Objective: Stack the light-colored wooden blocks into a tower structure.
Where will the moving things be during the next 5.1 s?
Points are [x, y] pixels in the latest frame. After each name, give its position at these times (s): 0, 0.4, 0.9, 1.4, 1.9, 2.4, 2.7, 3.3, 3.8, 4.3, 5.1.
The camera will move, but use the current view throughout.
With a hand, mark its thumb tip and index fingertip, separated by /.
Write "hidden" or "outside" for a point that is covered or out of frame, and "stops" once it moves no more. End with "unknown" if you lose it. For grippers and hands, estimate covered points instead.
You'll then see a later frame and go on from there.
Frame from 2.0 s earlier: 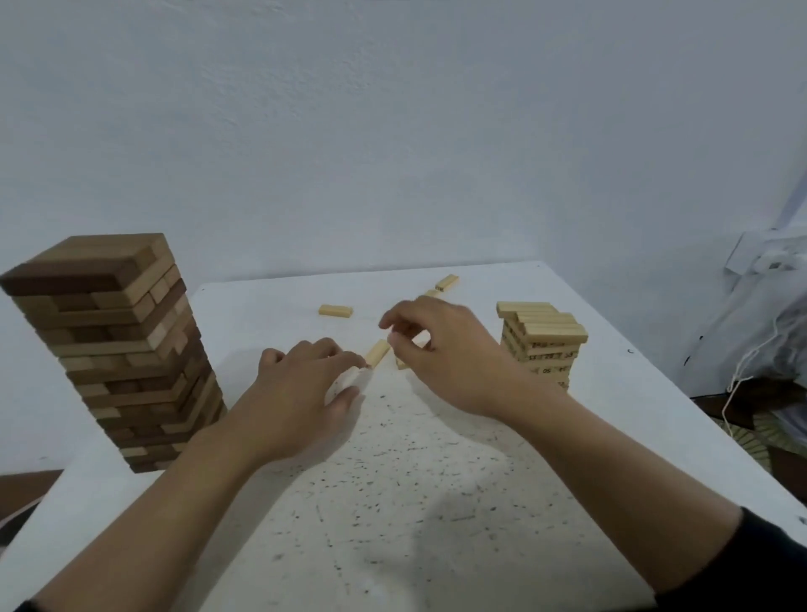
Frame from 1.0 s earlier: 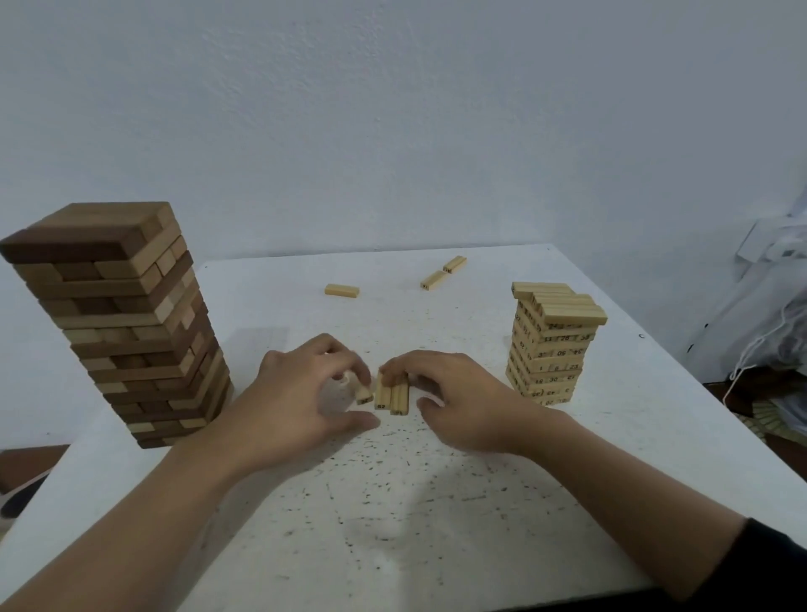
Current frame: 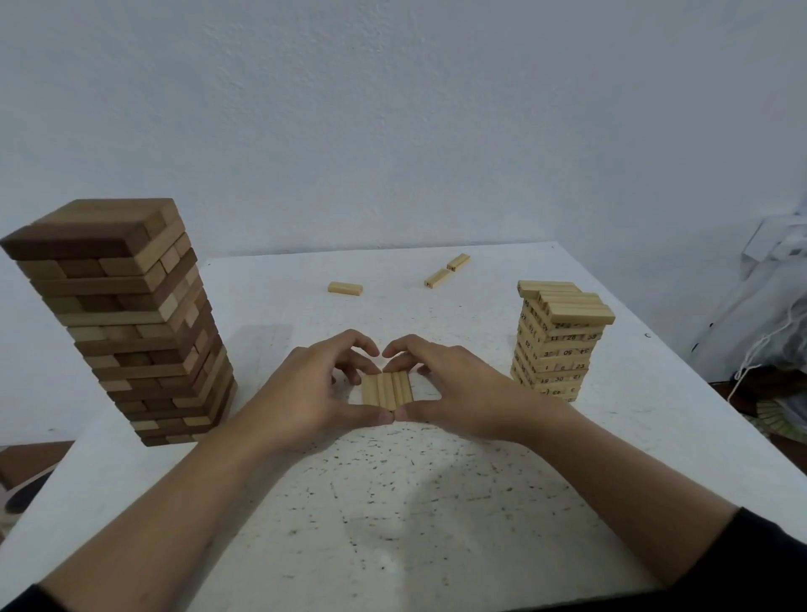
row of three light wooden blocks: [387, 390] [387, 394] [387, 394] [387, 394] [387, 394] [387, 394] [387, 394] [387, 394] [388, 393] [387, 397] [540, 284]
left hand: [397, 421]/[382, 357] [390, 373]/[380, 339] [552, 309]/[503, 251] [586, 311]/[520, 254] [570, 314]/[532, 263] [572, 317]/[532, 263] [525, 345]/[504, 280] [366, 434]/[366, 383] [390, 418]/[374, 372] [394, 425]/[384, 385] [576, 309]/[541, 270]
right hand: [390, 410]/[382, 352] [406, 360]/[389, 333] [612, 268]/[591, 243] [613, 311]/[585, 266] [599, 310]/[576, 269] [602, 307]/[582, 266] [650, 304]/[616, 285] [439, 405]/[432, 399] [389, 414]/[389, 364] [388, 420]/[384, 381] [566, 309]/[531, 269]

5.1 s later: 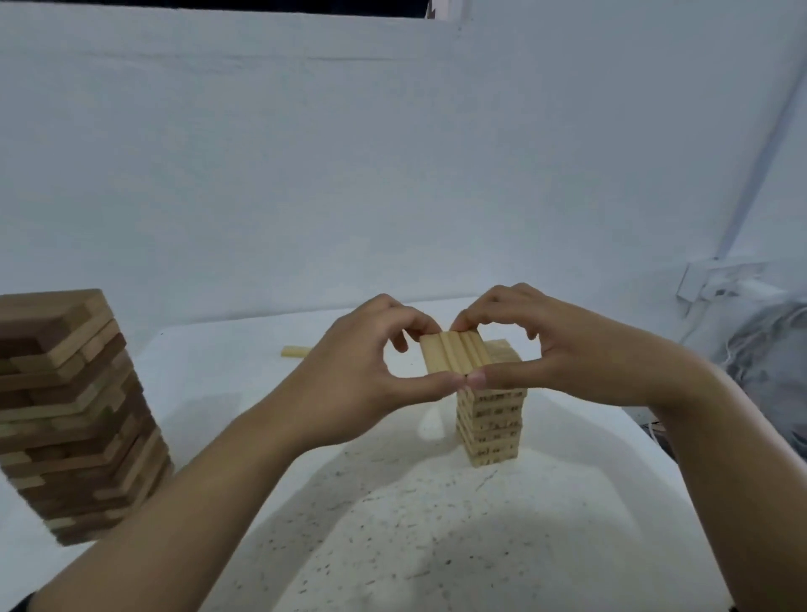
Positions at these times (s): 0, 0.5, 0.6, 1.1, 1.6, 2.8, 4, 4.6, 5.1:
row of three light wooden blocks: [454, 352] [493, 343] [492, 345] [493, 346] [493, 350] stops
row of three light wooden blocks: hidden hidden hidden hidden hidden hidden [391, 338] [395, 355] [384, 363]
left hand: [472, 381]/[454, 339] [522, 357]/[487, 331] [520, 357]/[485, 333] [521, 358]/[487, 332] [510, 383]/[479, 334] [516, 375]/[485, 335] [375, 352]/[382, 326] [380, 360]/[389, 352] [385, 379]/[389, 368]
right hand: [471, 378]/[447, 338] [513, 360]/[482, 328] [513, 361]/[482, 331] [515, 361]/[482, 333] [518, 380]/[484, 330] [518, 377]/[489, 338] [426, 331]/[409, 322] [430, 343]/[404, 351] [421, 328]/[409, 329]

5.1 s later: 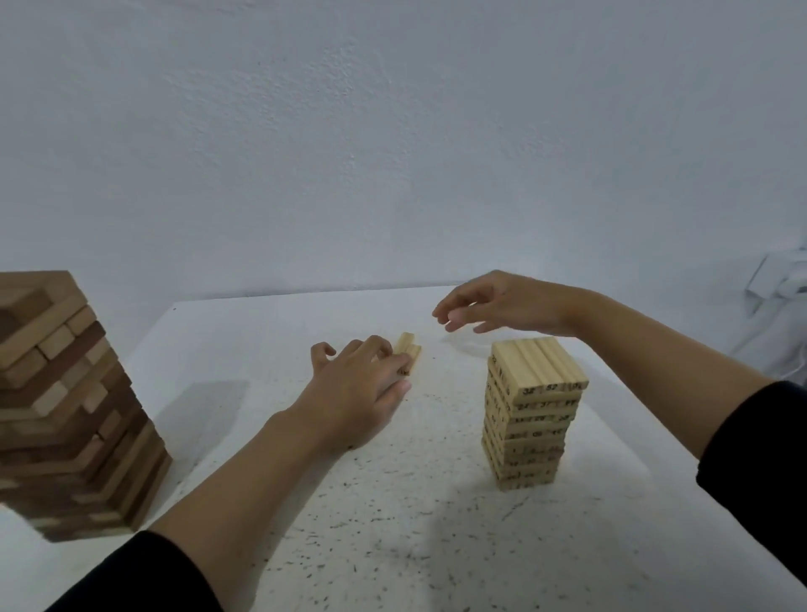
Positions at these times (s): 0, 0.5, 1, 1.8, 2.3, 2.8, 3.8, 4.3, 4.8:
row of three light wooden blocks: [406, 351] [396, 349] [396, 349] [367, 376] [333, 465] [344, 468] [336, 477] stops
left hand: [406, 372]/[411, 358] [354, 316]/[356, 319] [324, 365]/[345, 342] [342, 388]/[345, 400] [317, 500]/[320, 449] [336, 503]/[339, 415] [323, 515]/[334, 425] [350, 519]/[331, 429] [331, 500]/[335, 431]
right hand: [450, 318]/[436, 318] [414, 279]/[410, 289] [403, 353]/[398, 329] [396, 408]/[375, 394] [367, 497]/[334, 462] [349, 499]/[339, 444] [321, 500]/[338, 443] [348, 493]/[347, 424] [338, 506]/[374, 422]

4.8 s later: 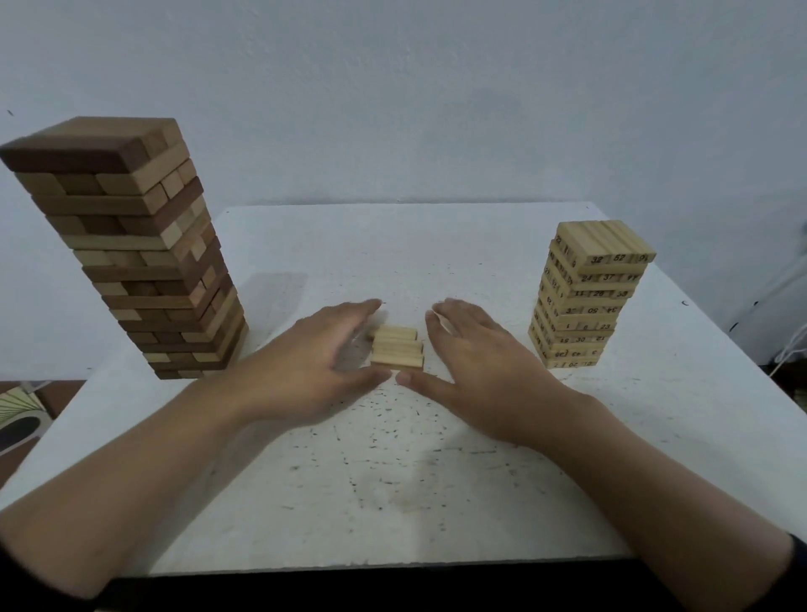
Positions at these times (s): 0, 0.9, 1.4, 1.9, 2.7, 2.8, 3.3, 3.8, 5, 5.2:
row of three light wooden blocks: [397, 347] [395, 346] [394, 346] [396, 347] [425, 227] [454, 198] [616, 192] [601, 229] stops
left hand: [396, 361]/[394, 311] [376, 362]/[375, 315] [388, 368]/[381, 299] [385, 364]/[388, 326] [408, 242]/[409, 220] [437, 207]/[436, 191] [659, 203]/[598, 178] [627, 240]/[588, 209] [633, 260]/[577, 210] [581, 333]/[531, 267]
right hand: [402, 367]/[427, 310] [411, 361]/[416, 313] [405, 367]/[411, 308] [406, 364]/[409, 322] [443, 239]/[438, 228] [476, 203]/[467, 201] [662, 198]/[616, 183] [651, 236]/[609, 212] [665, 251]/[630, 200] [629, 322]/[608, 265]

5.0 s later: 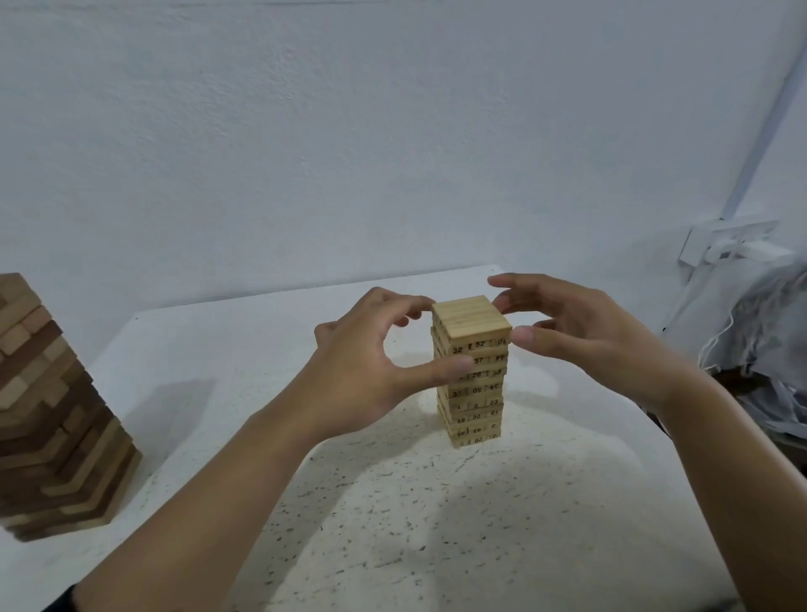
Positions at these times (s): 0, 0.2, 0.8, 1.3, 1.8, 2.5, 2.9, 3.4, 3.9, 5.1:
light wooden numbered block tower: [472, 377] [472, 377] [470, 371] [470, 371] [464, 371] [368, 385] [300, 396] [256, 402] [244, 407] [244, 407]
left hand: [480, 356]/[445, 302] [458, 425]/[422, 353] [481, 444]/[447, 391] [483, 444]/[451, 398] [474, 436]/[451, 398] [379, 456]/[373, 417] [313, 466]/[314, 428] [276, 474]/[275, 434] [183, 439]/[198, 360] [181, 392]/[189, 329]
right hand: [515, 337]/[489, 287] [508, 401]/[491, 341] [488, 443]/[472, 382] [486, 441]/[467, 388] [481, 442]/[461, 389] [387, 457]/[383, 409] [320, 469]/[327, 422] [276, 479]/[294, 431] [332, 441]/[312, 376] [254, 371]/[261, 322]

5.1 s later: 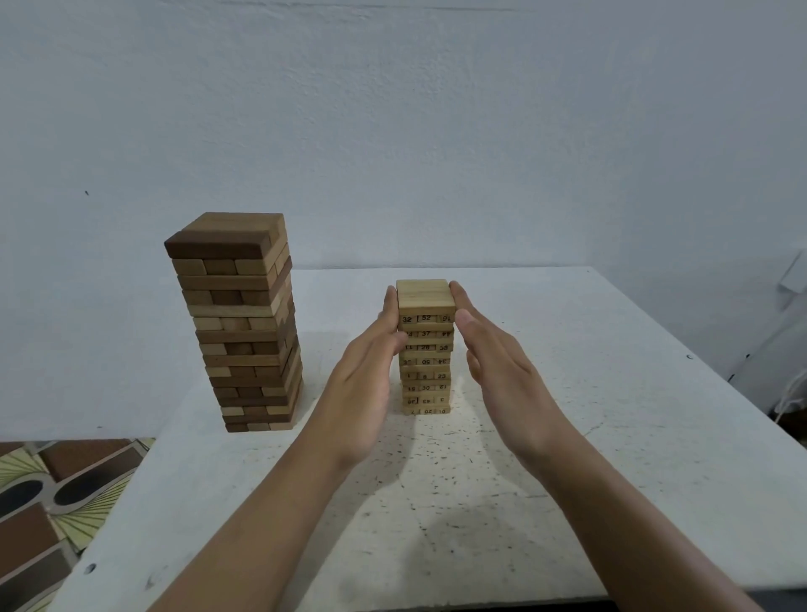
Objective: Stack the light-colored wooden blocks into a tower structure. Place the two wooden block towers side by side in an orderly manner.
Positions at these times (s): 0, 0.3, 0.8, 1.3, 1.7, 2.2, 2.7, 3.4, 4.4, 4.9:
left hand: [392, 323]/[396, 275] [392, 326]/[398, 276] [391, 324]/[394, 276] [388, 344]/[396, 294] [394, 341]/[407, 289] [394, 342]/[414, 290] [385, 332]/[396, 278] [389, 329]/[399, 276] [205, 457]/[205, 452] [245, 441]/[250, 365]
right hand: [461, 312]/[449, 277] [459, 313]/[446, 278] [470, 309]/[459, 274] [474, 313]/[459, 280] [472, 309]/[456, 279] [468, 314]/[444, 279] [477, 303]/[459, 273] [471, 302]/[454, 272] [291, 453]/[320, 380] [264, 436]/[306, 347]

